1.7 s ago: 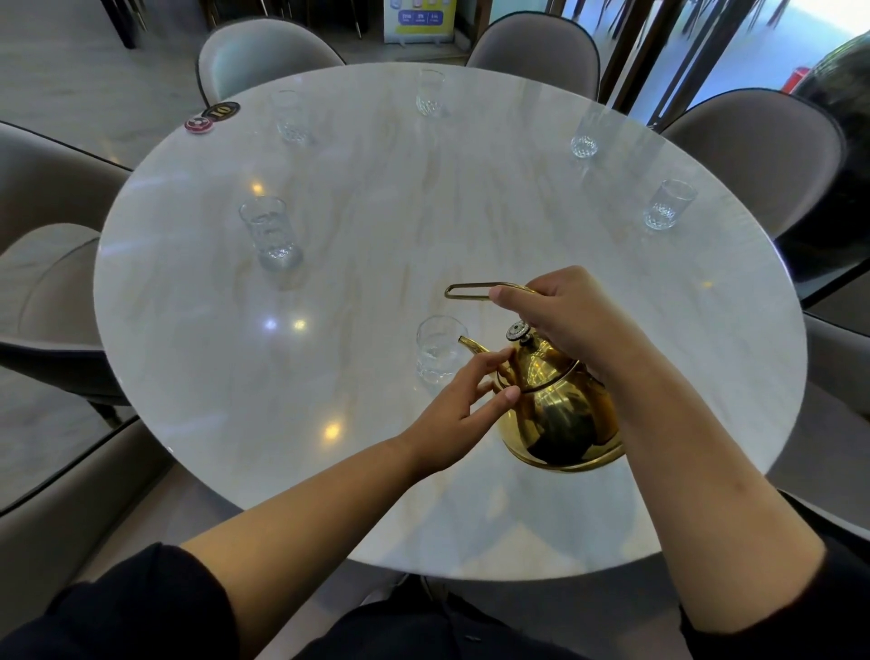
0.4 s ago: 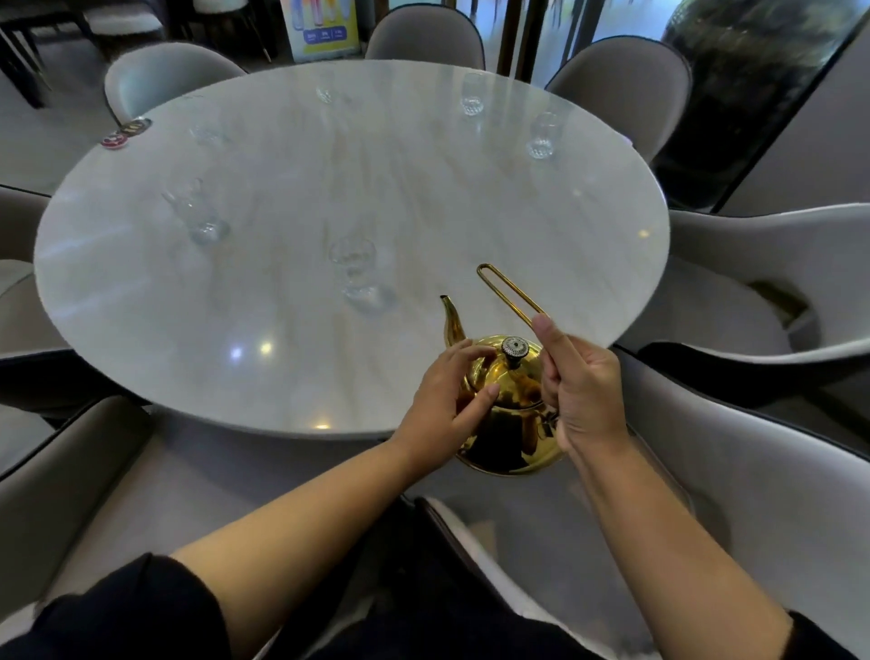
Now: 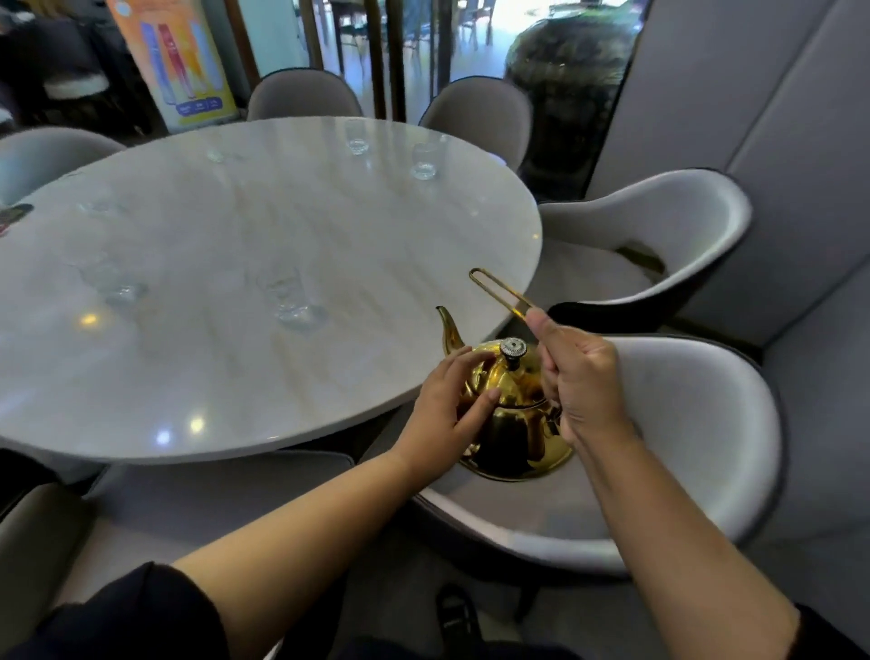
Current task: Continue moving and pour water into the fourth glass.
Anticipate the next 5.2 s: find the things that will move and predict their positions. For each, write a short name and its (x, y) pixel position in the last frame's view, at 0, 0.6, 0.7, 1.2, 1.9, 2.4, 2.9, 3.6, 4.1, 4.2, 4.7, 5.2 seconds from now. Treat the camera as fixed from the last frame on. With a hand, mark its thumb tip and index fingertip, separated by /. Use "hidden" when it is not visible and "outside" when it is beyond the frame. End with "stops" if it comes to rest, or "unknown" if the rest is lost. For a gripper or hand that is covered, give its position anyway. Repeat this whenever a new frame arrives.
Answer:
gold metal kettle: (511, 406) outside outside outside outside outside outside (782, 124) (709, 97) (693, 95) (628, 91) (584, 90)
left hand: (499, 387)/(496, 350) (853, 540)/(856, 478) outside outside outside outside outside/(861, 167) (769, 126)/(754, 120) (697, 100)/(679, 100) (681, 99)/(663, 98) (617, 100)/(601, 96) (577, 98)/(560, 100)
right hand: (532, 308)/(551, 365) outside outside outside outside outside outside (786, 88)/(806, 99) (703, 69)/(725, 73) (686, 67)/(707, 72) (620, 65)/(637, 67) (575, 65)/(589, 68)

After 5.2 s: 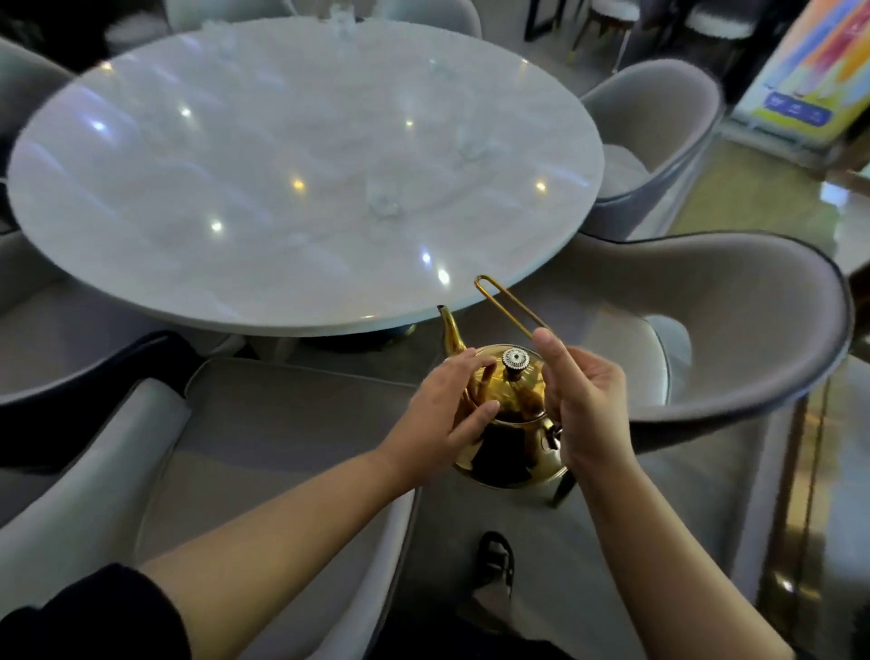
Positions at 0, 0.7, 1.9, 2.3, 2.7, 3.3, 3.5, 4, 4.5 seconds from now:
gold metal kettle: (511, 412) (513, 225) (464, 142) (467, 139) (466, 136) (465, 130) stops
left hand: (500, 403)/(495, 355) (493, 236)/(484, 200) (450, 156)/(433, 139) (451, 151)/(436, 137) (447, 151)/(435, 135) (448, 145)/(434, 131) stops
right hand: (537, 330)/(556, 394) (506, 142)/(540, 177) (411, 75)/(437, 98) (410, 76)/(435, 97) (406, 75)/(432, 90) (404, 74)/(439, 82) (405, 74)/(441, 81) (405, 75)/(438, 86) (399, 75)/(432, 91)

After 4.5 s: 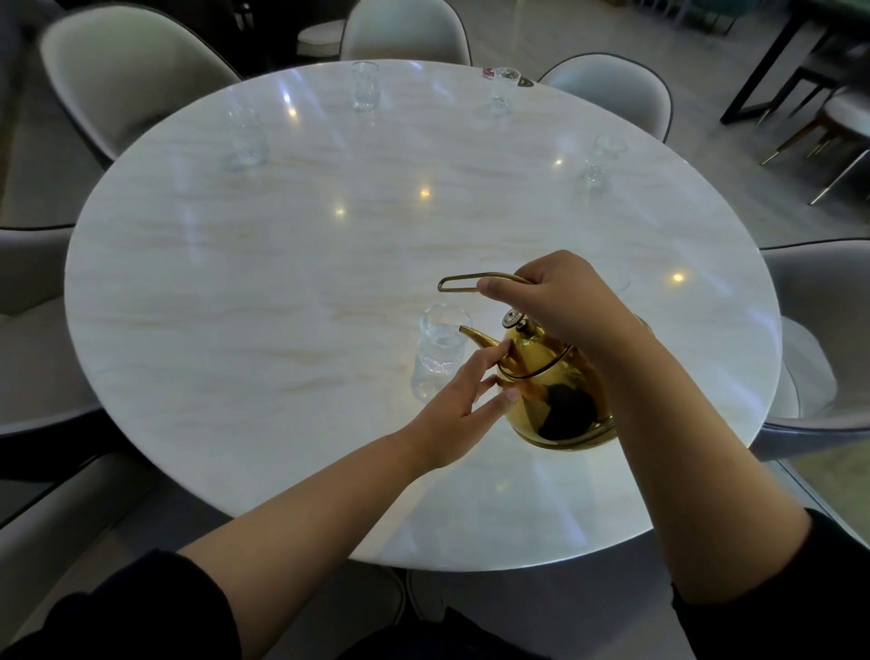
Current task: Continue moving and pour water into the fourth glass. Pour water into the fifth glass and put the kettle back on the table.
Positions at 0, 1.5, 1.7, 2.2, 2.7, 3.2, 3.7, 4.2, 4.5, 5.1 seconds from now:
gold metal kettle: (555, 381) (572, 464) (617, 528) outside outside outside outside outside outside outside
left hand: (521, 387)/(515, 340) (552, 454)/(547, 400) (596, 509)/(586, 452) outside outside outside outside outside outside outside
right hand: (477, 278)/(521, 312) (603, 377)/(641, 446) (661, 439)/(699, 517) outside outside outside outside outside outside outside

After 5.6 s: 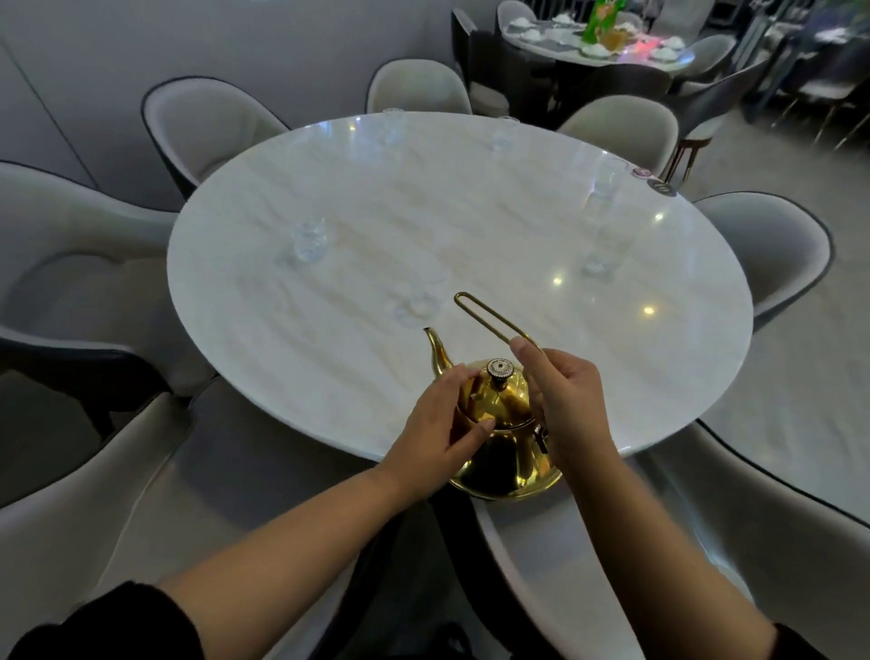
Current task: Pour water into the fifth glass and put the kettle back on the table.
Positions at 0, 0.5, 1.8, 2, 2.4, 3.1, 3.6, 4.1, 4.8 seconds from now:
gold metal kettle: (502, 427) (521, 341) (504, 270) (503, 266) (502, 263) (503, 259) stops
left hand: (496, 417)/(487, 364) (509, 345)/(503, 303) (488, 283)/(479, 250) (486, 279)/(476, 248) stops
right hand: (515, 338)/(537, 385) (522, 261)/(543, 300) (453, 206)/(475, 226) (450, 204)/(471, 224) (447, 204)/(467, 223) (443, 202)/(463, 225) stops

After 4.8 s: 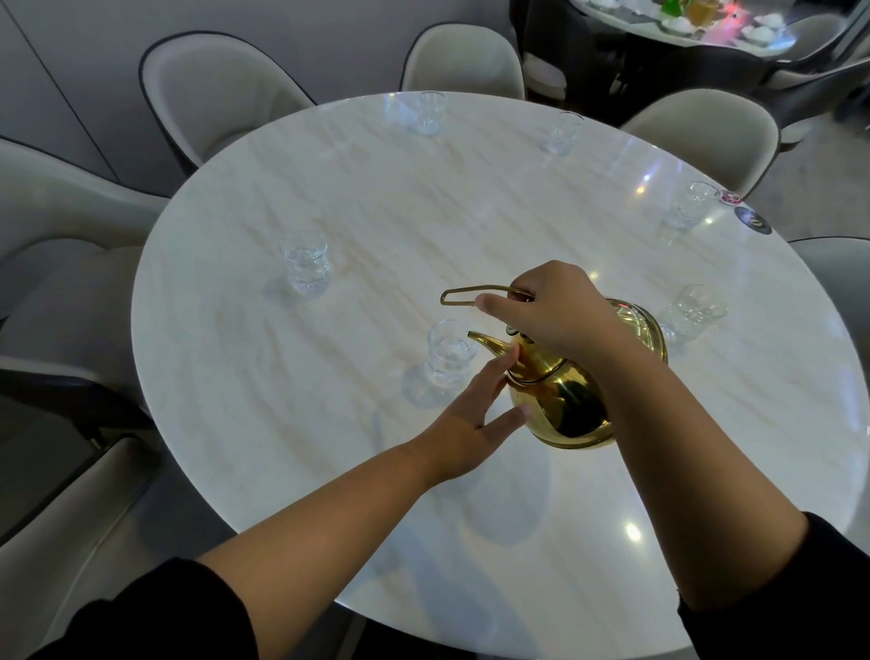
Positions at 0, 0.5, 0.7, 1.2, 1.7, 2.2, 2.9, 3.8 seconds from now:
gold metal kettle: (568, 380) (564, 389) (556, 401) (575, 434) (628, 463) (599, 317) (551, 227) (551, 224)
left hand: (534, 402)/(520, 343) (535, 402)/(525, 341) (541, 416)/(530, 352) (553, 446)/(550, 378) (595, 487)/(592, 416) (586, 326)/(582, 279) (549, 242)/(543, 202) (552, 239)/(545, 205)
right hand: (475, 292)/(510, 324) (500, 288)/(525, 328) (527, 303)/(555, 345) (595, 348)/(611, 395) (666, 373)/(684, 427) (628, 244)/(640, 283) (575, 167)/(585, 194) (583, 193)/(593, 195)

